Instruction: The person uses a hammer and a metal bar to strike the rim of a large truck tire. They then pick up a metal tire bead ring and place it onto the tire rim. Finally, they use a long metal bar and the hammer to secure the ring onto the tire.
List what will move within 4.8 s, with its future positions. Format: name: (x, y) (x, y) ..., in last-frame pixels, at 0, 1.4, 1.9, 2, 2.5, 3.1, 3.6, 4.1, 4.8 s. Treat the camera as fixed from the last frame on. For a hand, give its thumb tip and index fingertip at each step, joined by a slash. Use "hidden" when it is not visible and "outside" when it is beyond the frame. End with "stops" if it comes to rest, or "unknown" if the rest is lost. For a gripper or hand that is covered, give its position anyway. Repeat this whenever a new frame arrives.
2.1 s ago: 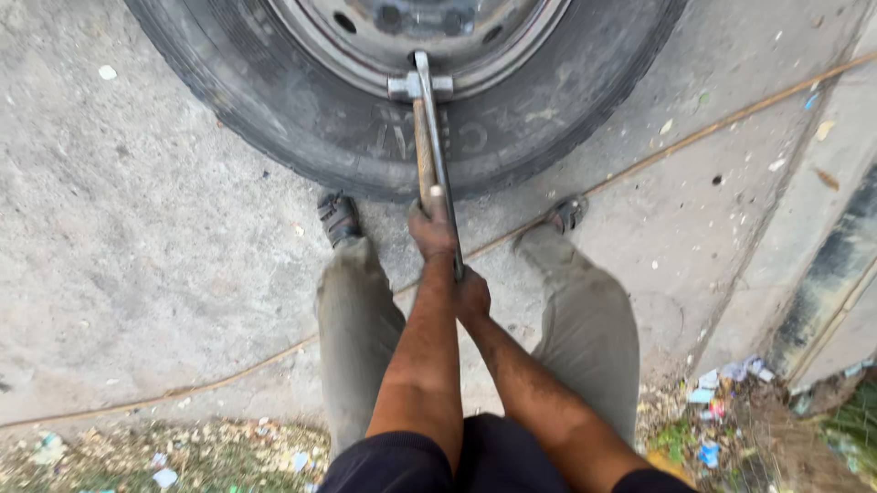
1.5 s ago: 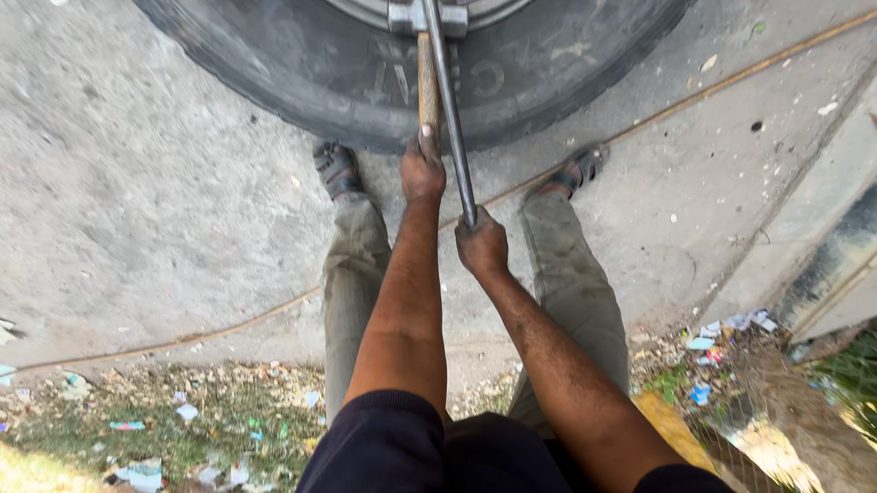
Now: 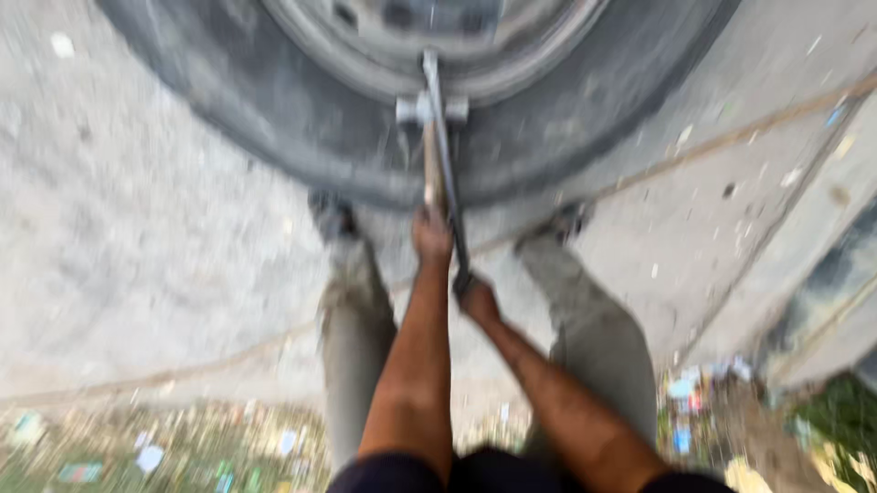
wooden-handled hammer: (432, 148) (441, 143) (447, 154) (451, 146) (449, 149) (521, 104) (539, 128) (541, 133) (542, 112)
flat-tipped steel pry bar: (447, 171) (471, 169) (466, 172) (468, 160) (496, 196) (634, 164) (582, 163) (572, 167) (580, 134)
left hand: (436, 205)/(436, 203) (449, 194)/(437, 202) (486, 206)/(420, 201) (489, 211)/(428, 204) (484, 199)/(452, 196) (550, 138)/(529, 156) (602, 149)/(555, 173) (606, 187)/(554, 189) (593, 140)/(555, 161)
right hand: (451, 284)/(454, 282) (496, 274)/(503, 261) (472, 271)/(477, 265) (468, 272)/(472, 266) (546, 322)/(548, 318) (689, 273)/(695, 253) (619, 252)/(629, 236) (614, 263)/(609, 257) (640, 232)/(639, 222)

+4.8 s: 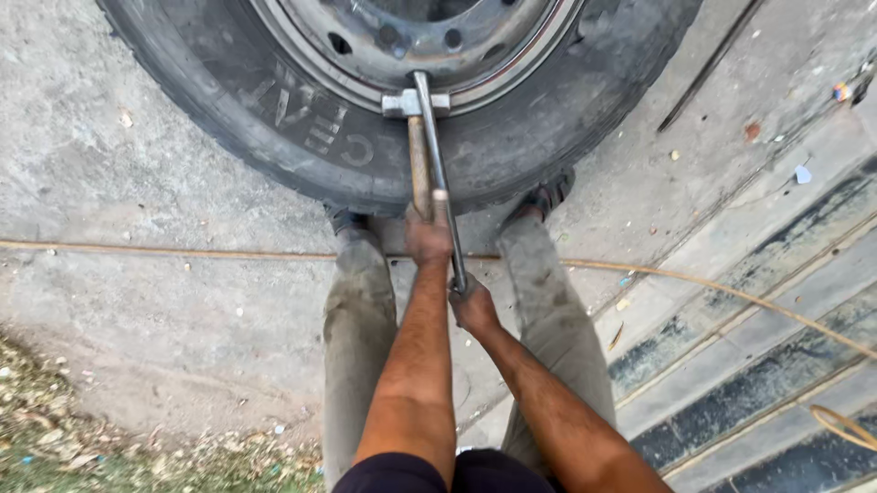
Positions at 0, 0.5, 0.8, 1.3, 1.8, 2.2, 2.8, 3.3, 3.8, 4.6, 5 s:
wooden-handled hammer: (417, 145) (497, 118) (512, 114) (528, 106) (523, 99) (510, 101) (595, 13) outside outside outside outside
flat-tipped steel pry bar: (440, 182) (621, 198) (687, 178) (603, 135) (580, 106) (690, 73) outside outside outside (859, 63) (803, 121)
left hand: (443, 190)/(411, 193) (537, 165)/(512, 174) (569, 138)/(532, 157) (604, 138)/(537, 173) (608, 143)/(565, 174) (595, 115)/(579, 128) (657, 4)/(655, 24) outside/(677, 18) outside/(678, 18) (831, 68)/(818, 71) (778, 118)/(766, 120)
right hand: (447, 284)/(451, 277) (617, 314)/(623, 300) (664, 257)/(672, 241) (634, 216)/(639, 198) (636, 215)/(634, 199) (783, 160)/(779, 144) outside (832, 5)/outside (817, 3)/outside outside outside

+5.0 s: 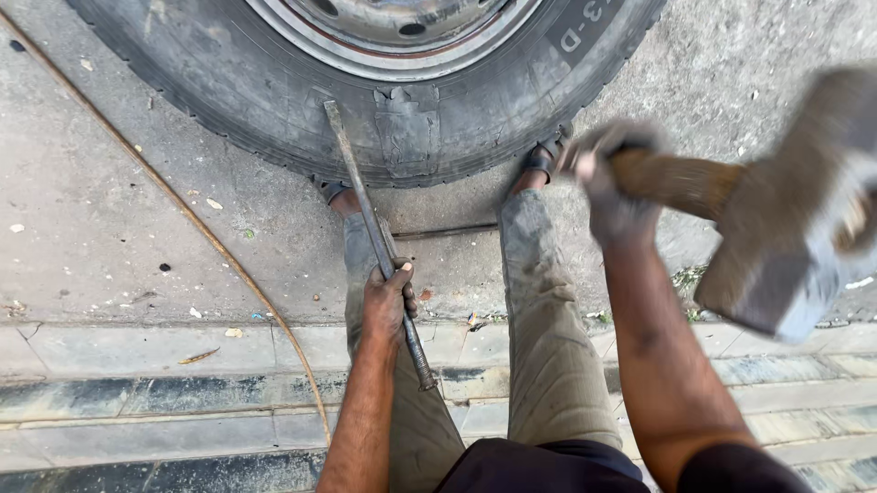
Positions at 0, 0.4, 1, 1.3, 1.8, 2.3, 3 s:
wooden-handled hammer: (733, 194) (513, 91) (518, 66) (500, 101) (467, 101) stops
flat-tipped steel pry bar: (380, 246) (370, 240) (390, 202) (378, 199) (388, 119) (431, 98) (457, 102)
left hand: (410, 273)/(407, 270) (404, 277)/(403, 278) (413, 269)/(410, 270) (408, 258)/(403, 260) (402, 172)/(395, 173) (429, 157)/(407, 157) (612, 245)/(586, 228)
right hand: (576, 162)/(595, 147) (490, 125)/(491, 132) (485, 103)/(485, 110) (500, 149)/(515, 130) (503, 173)/(519, 144) (545, 220)/(548, 213) (718, 309)/(709, 309)

